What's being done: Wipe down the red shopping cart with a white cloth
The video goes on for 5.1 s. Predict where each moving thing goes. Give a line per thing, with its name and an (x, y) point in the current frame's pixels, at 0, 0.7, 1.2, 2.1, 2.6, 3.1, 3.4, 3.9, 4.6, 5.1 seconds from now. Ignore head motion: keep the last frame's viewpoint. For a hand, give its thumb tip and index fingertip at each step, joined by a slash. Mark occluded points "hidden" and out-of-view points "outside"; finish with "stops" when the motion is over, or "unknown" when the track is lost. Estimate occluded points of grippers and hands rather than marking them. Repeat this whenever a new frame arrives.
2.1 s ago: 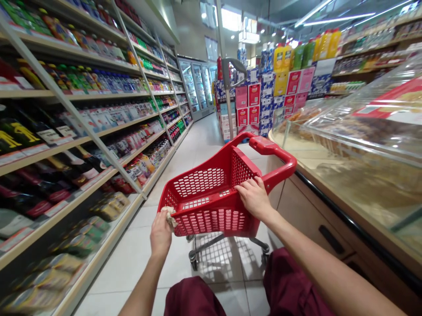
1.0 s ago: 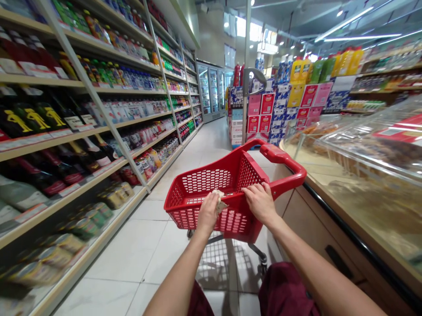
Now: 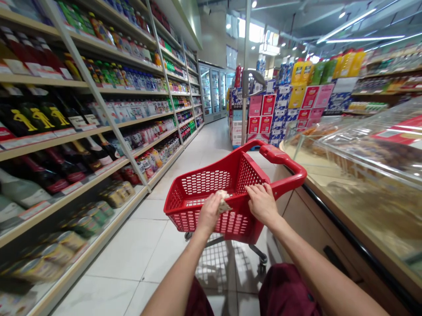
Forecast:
white cloth: (223, 200) (190, 207) (217, 202) (240, 196) (219, 201) (247, 218) (238, 211) (259, 191) (233, 208) (195, 223)
left hand: (214, 209)/(221, 197) (183, 214)/(188, 203) (207, 210)/(214, 198) (234, 202)/(240, 191) (212, 209)/(219, 199) (232, 212)/(230, 199) (244, 213)/(242, 204) (223, 218)/(225, 208) (183, 218)/(192, 203) (181, 220)/(186, 204)
right hand: (251, 198)/(245, 188) (251, 198)/(246, 188) (253, 198)/(247, 186) (271, 192)/(265, 174) (275, 190)/(268, 173) (255, 209)/(247, 203) (249, 203)/(242, 194) (267, 196)/(259, 186) (244, 210)/(234, 205) (202, 225)/(193, 213)

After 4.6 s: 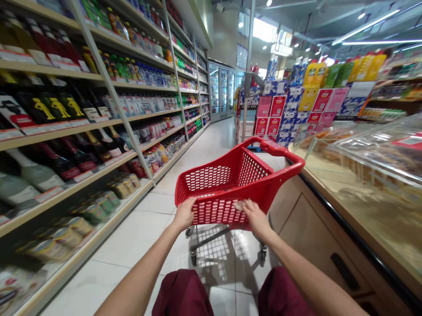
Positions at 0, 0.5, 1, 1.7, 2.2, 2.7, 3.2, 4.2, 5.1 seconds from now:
white cloth: (239, 205) (201, 217) (215, 217) (201, 219) (224, 194) (239, 204) (256, 204) (281, 162) (263, 171)
left hand: (189, 211)/(199, 198) (187, 213)/(193, 198) (208, 227)/(215, 221) (176, 219)/(184, 206) (197, 213)/(203, 198) (211, 210)/(217, 196) (216, 210)/(223, 196) (215, 210)/(222, 196) (218, 213)/(224, 197)
right hand: (250, 209)/(240, 203) (207, 219)/(200, 207) (217, 216)/(215, 213) (200, 223)/(194, 219) (226, 212)/(220, 205) (243, 209)/(235, 205) (262, 207)/(253, 202) (277, 173)/(267, 170) (261, 171)/(257, 171)

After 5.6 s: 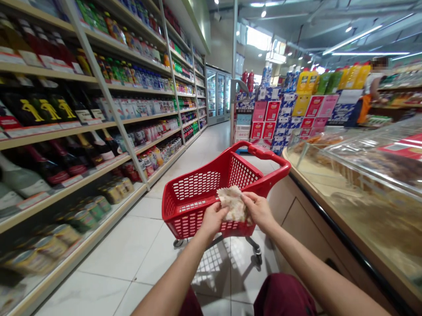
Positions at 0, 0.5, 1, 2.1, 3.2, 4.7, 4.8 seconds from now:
red shopping cart: (219, 192) (219, 192) (219, 192) (215, 190) (228, 190) (237, 186) (235, 185)
white cloth: (233, 204) (231, 216) (239, 211) (229, 191) (233, 200) (264, 209) (256, 211)
left hand: (231, 206)/(229, 202) (221, 207)/(222, 205) (240, 228)/(241, 221) (194, 213)/(198, 209) (203, 230)/(203, 216) (224, 222)/(231, 210) (224, 223)/(230, 210)
right hand: (242, 195)/(238, 198) (235, 214)/(232, 213) (239, 206)/(233, 202) (235, 192)/(228, 188) (235, 206)/(227, 198) (259, 218)/(252, 207) (259, 219)/(252, 209)

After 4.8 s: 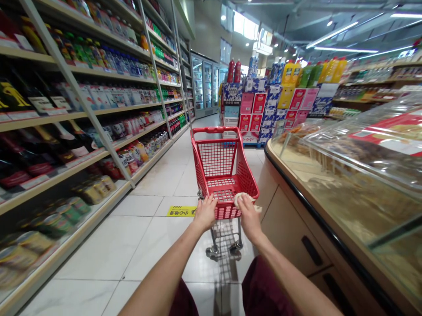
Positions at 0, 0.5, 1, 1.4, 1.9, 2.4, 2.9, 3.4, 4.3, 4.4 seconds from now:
white cloth: (243, 200) (236, 227) (251, 206) (262, 201) (254, 204) (223, 229) (229, 220) (225, 215) (260, 199) (253, 213)
left hand: (212, 214)/(217, 201) (212, 215)/(217, 202) (209, 214)/(215, 203) (207, 216)/(214, 204) (208, 216)/(214, 204) (208, 220)/(215, 205) (207, 219)/(213, 206) (218, 218)/(215, 204) (216, 224)/(216, 203) (215, 223)/(216, 203)
right hand: (245, 208)/(238, 198) (240, 225)/(230, 218) (254, 218)/(247, 208) (261, 214)/(256, 203) (256, 216)/(251, 207) (229, 232)/(219, 225) (237, 229)/(228, 220) (235, 221)/(227, 213) (261, 219)/(261, 203) (257, 225)/(251, 209)

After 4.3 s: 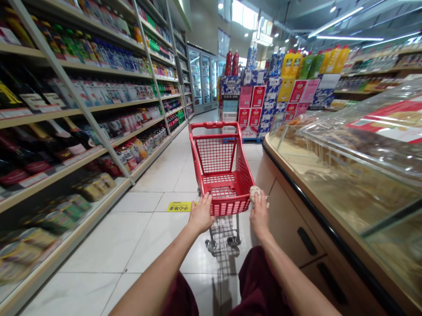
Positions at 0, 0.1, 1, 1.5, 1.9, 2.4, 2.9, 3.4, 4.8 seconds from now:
white cloth: (256, 194) (249, 207) (217, 215) (240, 195) (245, 195) (230, 197) (228, 197) (224, 197) (260, 193)
left hand: (212, 218)/(212, 198) (211, 218)/(212, 198) (204, 216)/(213, 199) (204, 212)/(212, 200) (205, 212)/(212, 201) (207, 213)/(213, 201) (209, 214)/(214, 201) (210, 216)/(216, 201) (232, 211)/(231, 202)
right hand: (257, 213)/(257, 198) (253, 219)/(248, 204) (224, 224)/(214, 216) (242, 206)/(233, 198) (244, 205)/(236, 197) (233, 207)/(226, 199) (224, 208)/(215, 196) (227, 211)/(218, 202) (264, 200)/(253, 194)

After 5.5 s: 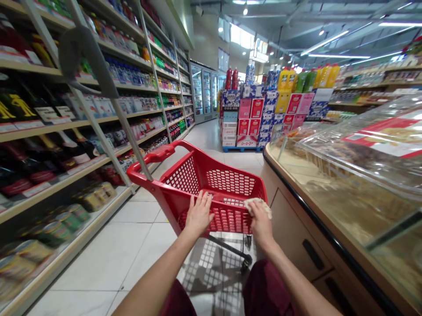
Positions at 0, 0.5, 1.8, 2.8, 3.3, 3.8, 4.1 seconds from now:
white cloth: (256, 206) (233, 196) (230, 194) (238, 193) (262, 221) (255, 220) (236, 230)
left hand: (212, 211)/(211, 195) (211, 212)/(210, 195) (151, 197)/(152, 182) (160, 199)/(158, 180) (193, 207)/(197, 190) stops
right hand: (255, 216)/(246, 202) (239, 206)/(230, 196) (236, 204)/(228, 191) (237, 202)/(228, 192) (267, 229)/(258, 220) (260, 228)/(253, 215) (243, 230)/(233, 220)

